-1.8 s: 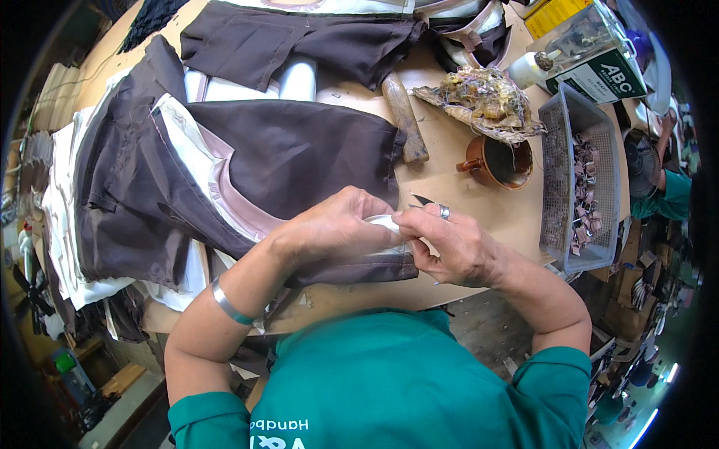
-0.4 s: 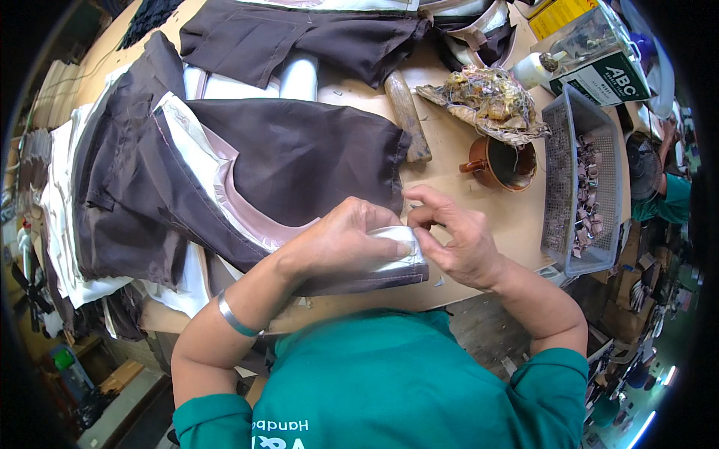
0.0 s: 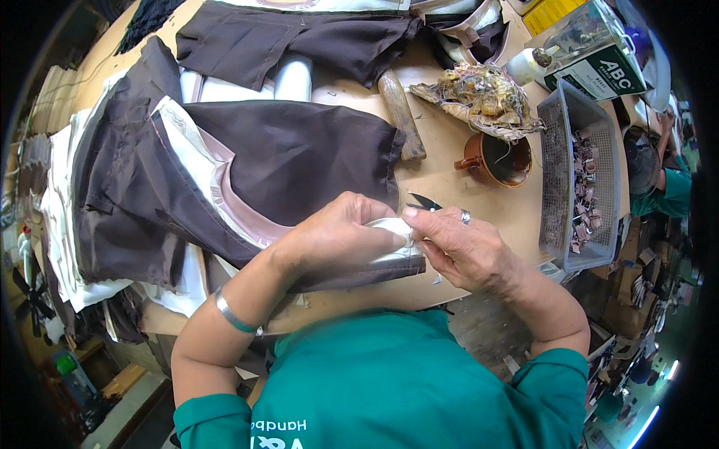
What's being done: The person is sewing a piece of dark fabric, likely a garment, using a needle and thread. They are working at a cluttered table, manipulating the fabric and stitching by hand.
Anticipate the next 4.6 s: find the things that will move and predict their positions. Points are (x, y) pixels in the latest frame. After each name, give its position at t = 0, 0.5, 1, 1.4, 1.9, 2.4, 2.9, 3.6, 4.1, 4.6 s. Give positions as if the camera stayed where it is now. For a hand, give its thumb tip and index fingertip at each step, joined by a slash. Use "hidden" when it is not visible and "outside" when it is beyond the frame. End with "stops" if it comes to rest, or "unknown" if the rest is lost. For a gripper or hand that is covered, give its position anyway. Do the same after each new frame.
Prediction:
left hand: (399, 241)/(400, 244) (397, 246)/(402, 243) (396, 252)/(395, 251) (397, 241)/(394, 232) (401, 239)/(408, 225) (400, 240)/(405, 229) (398, 232)/(402, 226) (379, 221)/(384, 210) (392, 228)/(390, 212) (372, 217)/(371, 202)
right hand: (425, 242)/(407, 213) (418, 238)/(399, 212) (416, 254)/(387, 230) (438, 235)/(432, 191) (426, 231)/(426, 192) (428, 230)/(433, 180) (420, 217)/(427, 174) (404, 215)/(423, 175) (410, 215)/(419, 180) (460, 204)/(477, 170)

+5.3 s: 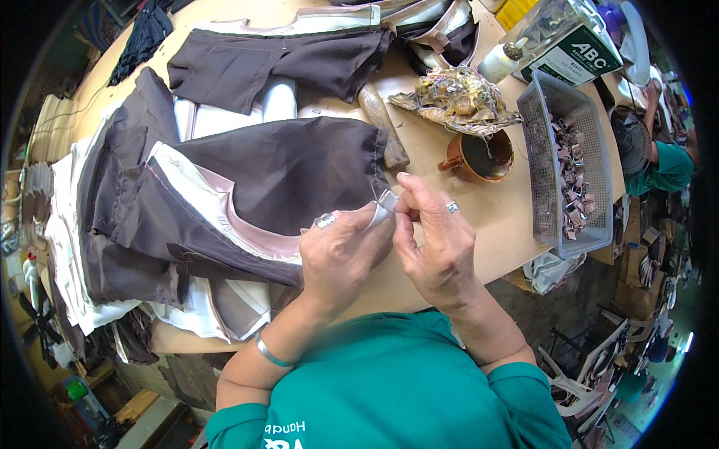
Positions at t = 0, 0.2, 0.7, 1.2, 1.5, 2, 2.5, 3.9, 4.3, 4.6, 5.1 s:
dark fabric bag lining with pink and white trim: (264, 202) (263, 201) (275, 200) (277, 204) (279, 206) (274, 209) (280, 207) (279, 205) (284, 155) (290, 164) (295, 163)
left hand: (379, 226)/(376, 214) (378, 228)/(375, 215) (382, 254)/(387, 234) (390, 242)/(400, 238) (384, 235)/(400, 237) (352, 190)/(393, 223) (351, 187)/(397, 218) (363, 243)/(370, 204) (356, 242)/(373, 225) (377, 274)/(384, 253) (394, 251)/(385, 225)
right hand: (408, 214)/(401, 174) (431, 198)/(427, 157) (492, 193)/(501, 156) (481, 222)/(493, 192) (439, 298)/(422, 225) (379, 306)/(389, 229) (389, 302)/(394, 238) (464, 227)/(478, 176) (467, 189)/(489, 153) (483, 199)/(499, 168) (425, 264)/(429, 229)

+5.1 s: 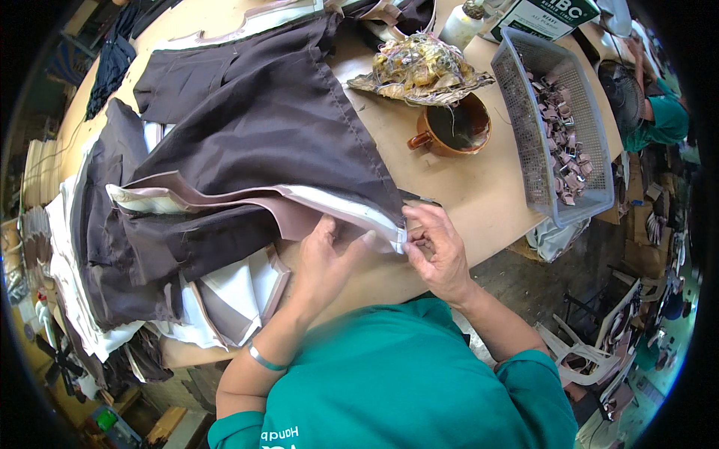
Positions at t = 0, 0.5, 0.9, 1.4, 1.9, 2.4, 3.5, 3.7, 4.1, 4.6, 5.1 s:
left hand: (372, 240)/(362, 214) (378, 241)/(367, 213) (378, 239)/(365, 211) (374, 243)/(363, 213) (374, 241)/(363, 211) (372, 247)/(361, 221) (360, 226)/(362, 213) (356, 220)/(363, 213) (350, 218)/(358, 209) stops
right hand: (409, 250)/(406, 213) (402, 252)/(389, 228) (395, 259)/(377, 234) (398, 246)/(391, 206) (397, 240)/(389, 211) (437, 212)/(445, 178) (400, 253)/(388, 231) (410, 250)/(392, 234) (473, 165)/(468, 128) (422, 263)/(404, 226) (378, 298)/(378, 234)

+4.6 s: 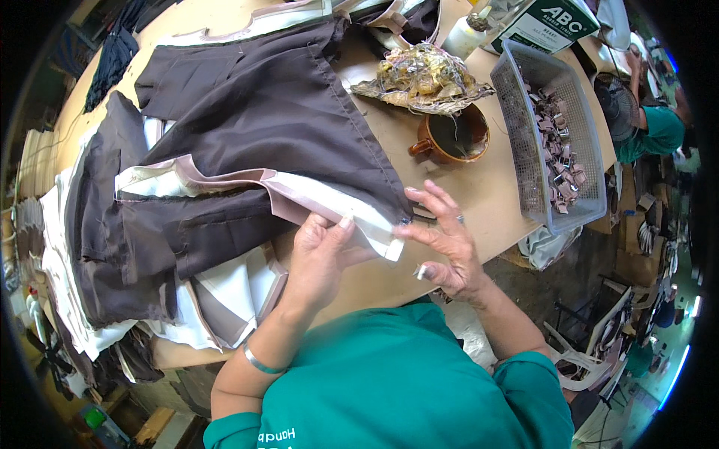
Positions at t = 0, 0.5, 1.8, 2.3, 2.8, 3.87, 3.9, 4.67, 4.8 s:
dark fabric bag lining with pink and white trim: (258, 159) (254, 161) (237, 177) (276, 209) (129, 184) (103, 239) stops
dark fabric bag lining with pink and white trim: (202, 64) (202, 64) (202, 64) (202, 64) (202, 64) (195, 44) (198, 28) (237, 204) (242, 205)
left hand: (346, 217)/(356, 206) (348, 221)/(357, 210) (331, 238)/(326, 186) (324, 252)/(291, 223) (48, 245)/(41, 255) (192, 65)/(191, 60) (173, 60)/(169, 54) (355, 266)/(366, 252) (351, 260)/(362, 248)
right hand: (421, 266)/(403, 230) (375, 300)/(376, 238) (413, 220)/(450, 161) (481, 178)/(502, 107) (434, 178)/(423, 146) (390, 233)/(381, 202) (396, 229)/(390, 197) (399, 235)/(388, 210) (406, 237)/(396, 214)

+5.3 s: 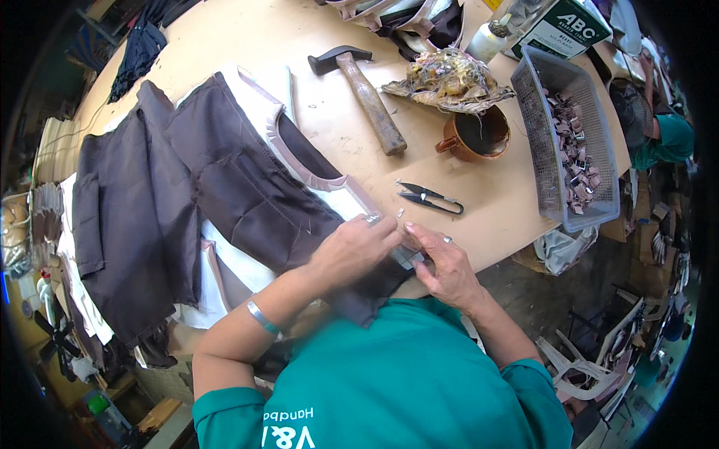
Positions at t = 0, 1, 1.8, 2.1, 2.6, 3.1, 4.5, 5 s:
dark fabric bag lining with pink and white trim: (275, 193) (269, 194) (270, 195) (269, 196) stops
black thread snips: (430, 198) (420, 195) (405, 246) (428, 210) (438, 200) stops
left hand: (379, 254)/(389, 238) (361, 244)/(361, 231) (365, 246)/(363, 241) (364, 243)/(364, 239) (383, 233)/(384, 243) (381, 230)/(386, 236) (379, 228)/(381, 241) (379, 242)/(383, 246)
right hand: (420, 263)/(413, 225) (432, 205)/(426, 173) (403, 234)/(387, 205) (424, 219)/(429, 178) (411, 242)/(387, 222) (401, 252)/(368, 241) (402, 234)/(383, 208) (400, 228)/(381, 204)

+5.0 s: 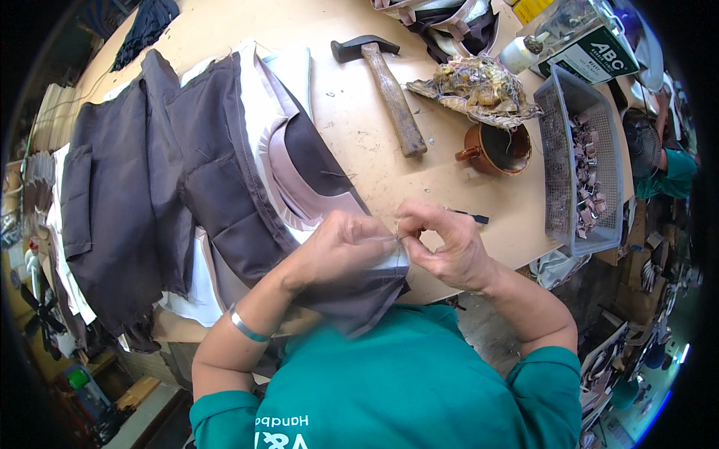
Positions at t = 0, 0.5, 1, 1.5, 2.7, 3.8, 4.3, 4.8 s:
dark fabric bag lining with pink and white trim: (272, 189) (273, 189) (274, 192) (269, 193) (277, 185) (294, 175) stops
black thread snips: (469, 216) (469, 216) (469, 216) (469, 216) (461, 210) (440, 299) (425, 276) (427, 272)
left hand: (389, 248)/(391, 252) (398, 253)/(400, 249) (399, 252)/(400, 255) (391, 249)/(396, 251) (396, 233)/(394, 219) (384, 287)/(394, 284) (387, 283)/(394, 276) (379, 273)/(394, 261)
right hand: (412, 235)/(398, 209) (450, 248)/(448, 217) (414, 273)/(397, 258) (410, 249)/(396, 227) (457, 224)/(457, 192) (426, 301)/(433, 244) (427, 285)/(429, 230) (415, 281)/(418, 236)

